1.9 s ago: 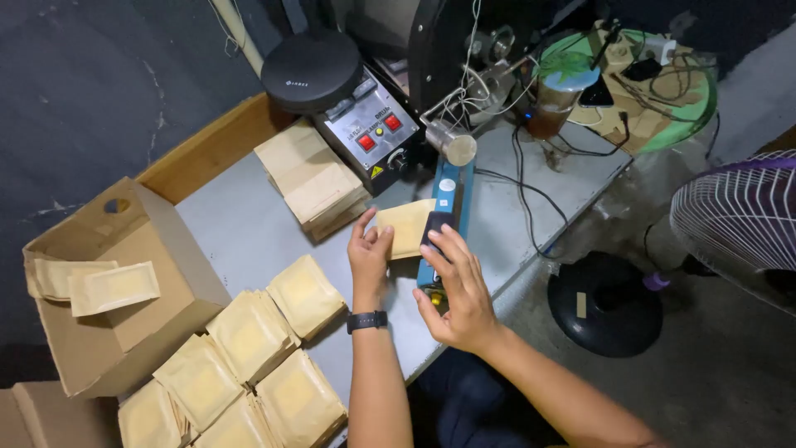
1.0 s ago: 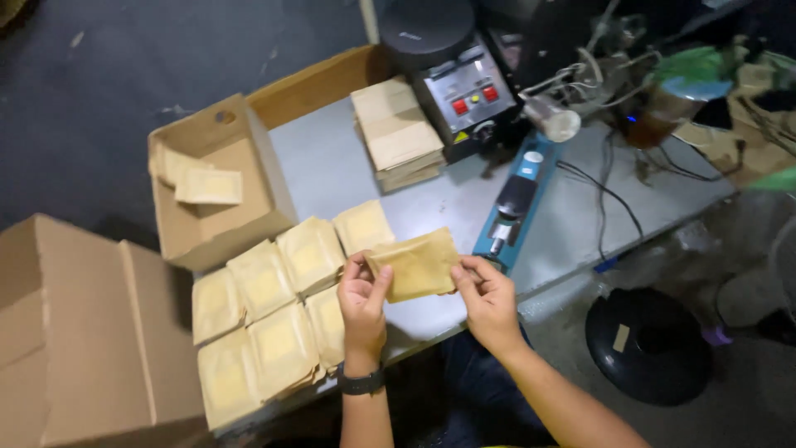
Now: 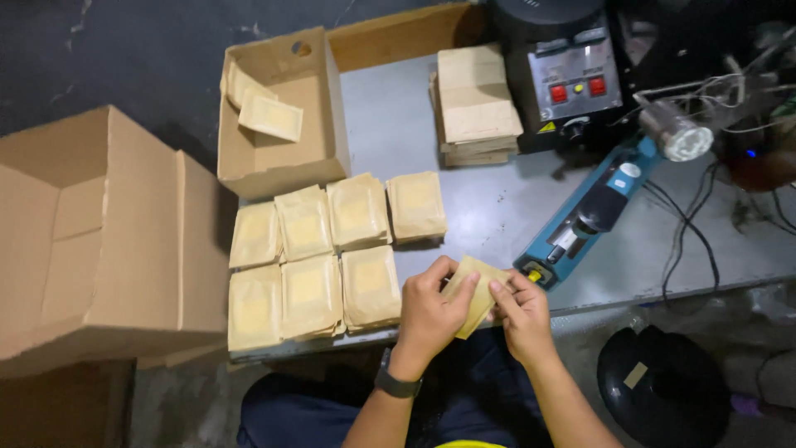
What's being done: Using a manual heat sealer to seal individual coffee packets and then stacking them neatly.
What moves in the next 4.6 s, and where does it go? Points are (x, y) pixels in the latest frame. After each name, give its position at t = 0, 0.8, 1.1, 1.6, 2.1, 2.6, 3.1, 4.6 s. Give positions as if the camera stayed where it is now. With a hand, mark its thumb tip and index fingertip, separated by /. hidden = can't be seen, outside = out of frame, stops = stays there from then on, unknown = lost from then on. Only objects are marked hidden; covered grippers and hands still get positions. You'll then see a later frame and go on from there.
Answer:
tan paper coffee packet: (473, 296) (485, 312) (482, 310) (477, 314) (478, 314) (478, 314) (478, 313) (450, 306)
left hand: (471, 275)/(463, 282) (398, 273)/(386, 277) (399, 279)/(368, 268) (389, 277)/(369, 275) (395, 278)/(371, 271) (388, 277)/(370, 272) (394, 279)/(370, 271) (430, 271)/(433, 270)
right hand: (491, 282)/(486, 279) (506, 273)/(495, 281) (502, 272)/(492, 283) (498, 274)/(490, 288) (499, 274)/(490, 289) (499, 275)/(490, 288) (498, 274)/(489, 287) (469, 278)/(462, 278)

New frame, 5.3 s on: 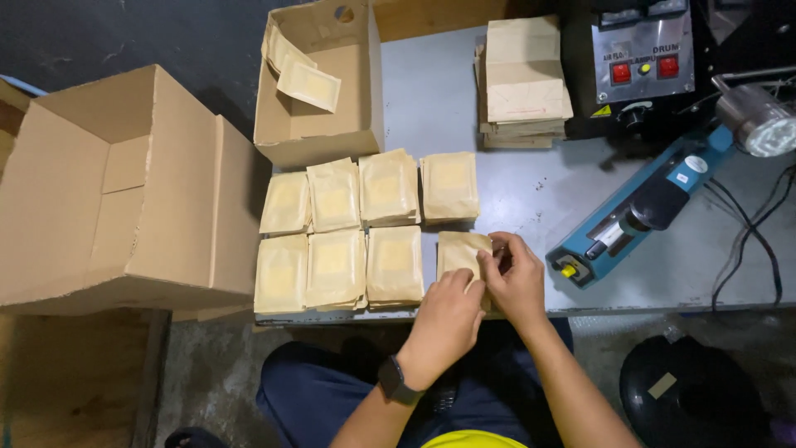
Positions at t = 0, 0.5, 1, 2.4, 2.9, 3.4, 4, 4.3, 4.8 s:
tan paper coffee packet: (310, 86) (310, 86) (310, 86) (310, 84) (310, 51) (407, 126) (474, 246) (509, 230) (546, 200)
left hand: (479, 310)/(480, 288) (454, 308)/(468, 283) (457, 307)/(463, 264) (313, 77)/(304, 78) (294, 55)/(296, 47) (392, 102)/(395, 88) (486, 215)/(499, 206) (505, 208)/(503, 179) (532, 186)/(521, 167)
right hand: (483, 253)/(490, 241) (467, 260)/(468, 247) (460, 264)/(463, 248) (449, 264)/(459, 240) (460, 252)/(469, 232) (474, 237)/(478, 220) (512, 234)/(492, 250) (550, 237)/(527, 238) (563, 253)/(561, 253)

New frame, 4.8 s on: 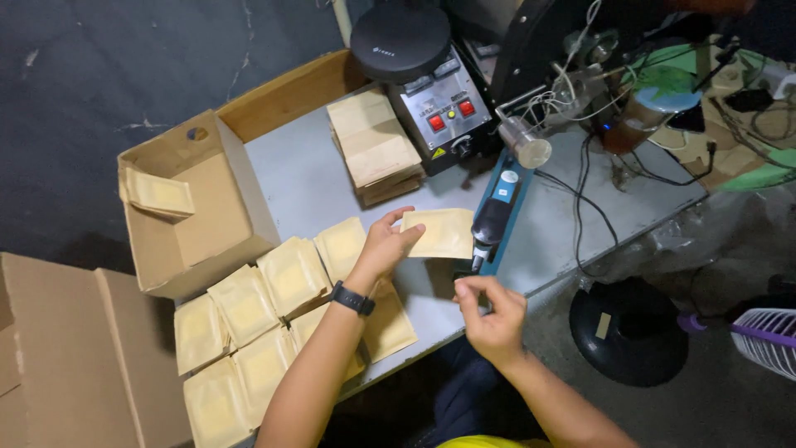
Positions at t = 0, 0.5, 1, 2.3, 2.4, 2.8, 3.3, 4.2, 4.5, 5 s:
tan paper coffee packet: (439, 233) (457, 211) (462, 210) (469, 216) stops
blue heat sealer arm with black handle: (495, 213) (498, 207) (493, 223) stops
left hand: (422, 228)/(409, 213) (451, 201)/(440, 183) (454, 200)/(444, 179) (455, 190)/(448, 194) stops
right hand: (456, 285)/(455, 287) (459, 256)/(482, 225) (459, 273)/(475, 244) (456, 273)/(467, 254) stops

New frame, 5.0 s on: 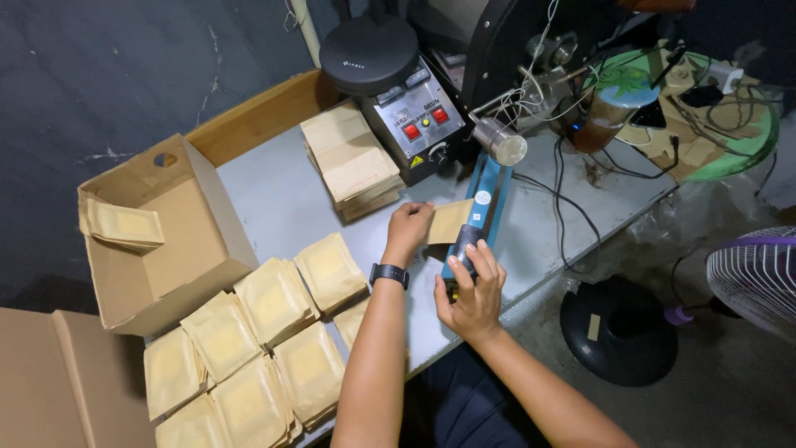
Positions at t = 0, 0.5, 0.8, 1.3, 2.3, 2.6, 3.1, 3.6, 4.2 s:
tan paper coffee packet: (448, 221) (447, 222) (447, 222) (446, 222) (447, 223) (446, 223) (440, 222) (422, 212) (442, 211)
blue heat sealer arm with black handle: (473, 230) (473, 230) (472, 230) (471, 229) (472, 231) (473, 231) (475, 229) (481, 211) (478, 216)
left hand: (431, 204)/(427, 207) (430, 204)/(427, 208) (431, 206)/(427, 209) (430, 205)/(427, 208) (430, 204)/(426, 207) (430, 206)/(427, 210) (428, 225)/(419, 207) (410, 220)/(414, 204) (438, 223)/(434, 212)
right hand: (440, 276)/(449, 257) (440, 276)/(449, 258) (440, 276)/(449, 258) (441, 277)/(450, 258) (442, 277)/(450, 259) (442, 280)/(451, 260) (441, 282)/(452, 255) (440, 259)/(457, 232) (438, 267)/(453, 238)

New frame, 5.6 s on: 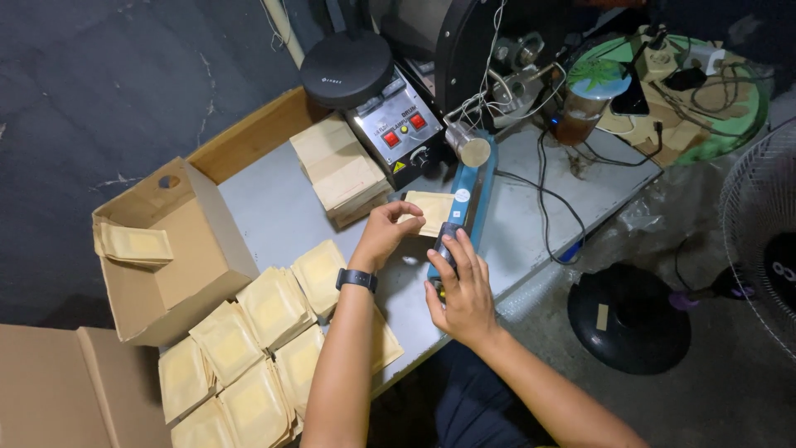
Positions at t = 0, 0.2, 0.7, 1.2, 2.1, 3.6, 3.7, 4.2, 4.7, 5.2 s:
tan paper coffee packet: (428, 213) (428, 212) (427, 212) (426, 213) (430, 221) (434, 222) (435, 221) (436, 221) (437, 220) (444, 218)
left hand: (424, 222)/(423, 208) (422, 224)/(422, 208) (423, 221)/(421, 208) (423, 221)/(421, 208) (427, 207)/(412, 200) (422, 209)/(417, 210) stops

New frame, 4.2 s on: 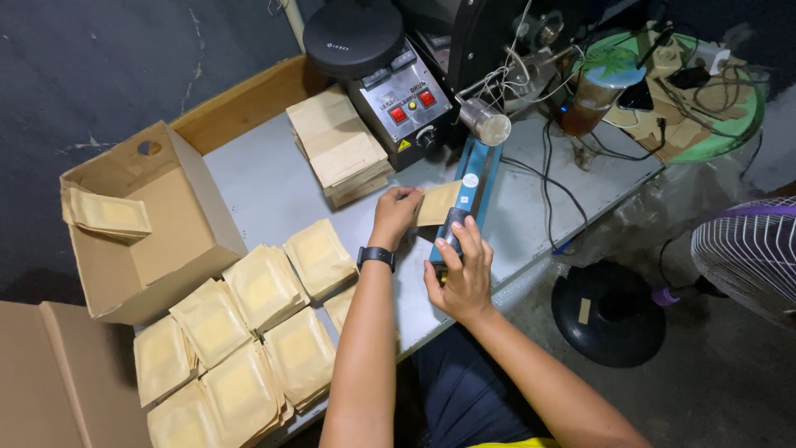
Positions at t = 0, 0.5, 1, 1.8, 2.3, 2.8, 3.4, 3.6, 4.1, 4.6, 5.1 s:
tan paper coffee packet: (437, 204) (438, 202) (444, 202) (445, 203) (443, 202) (442, 203) (432, 198) (403, 205) (406, 288) (366, 327) (360, 326)
blue heat sealer arm with black handle: (459, 213) (460, 211) (464, 210) (465, 211) (464, 211) (463, 212) (462, 205) (465, 194) (472, 192) stops
left hand: (422, 191)/(416, 191) (424, 190)/(418, 192) (421, 188)/(418, 195) (419, 187)/(417, 196) (419, 187)/(417, 196) (420, 186)/(416, 195) (409, 186)/(396, 177) (373, 195)/(363, 186) (386, 322)/(377, 322) (411, 393)/(380, 378) (431, 388)/(429, 402)
right hand: (426, 260)/(436, 240) (428, 259)/(437, 239) (429, 260)/(440, 241) (429, 260)/(439, 241) (429, 260)/(440, 241) (429, 261)/(439, 241) (428, 269)/(444, 228) (428, 262)/(458, 214) (424, 276)/(424, 252) (371, 316)/(366, 306) (361, 313)/(369, 302)

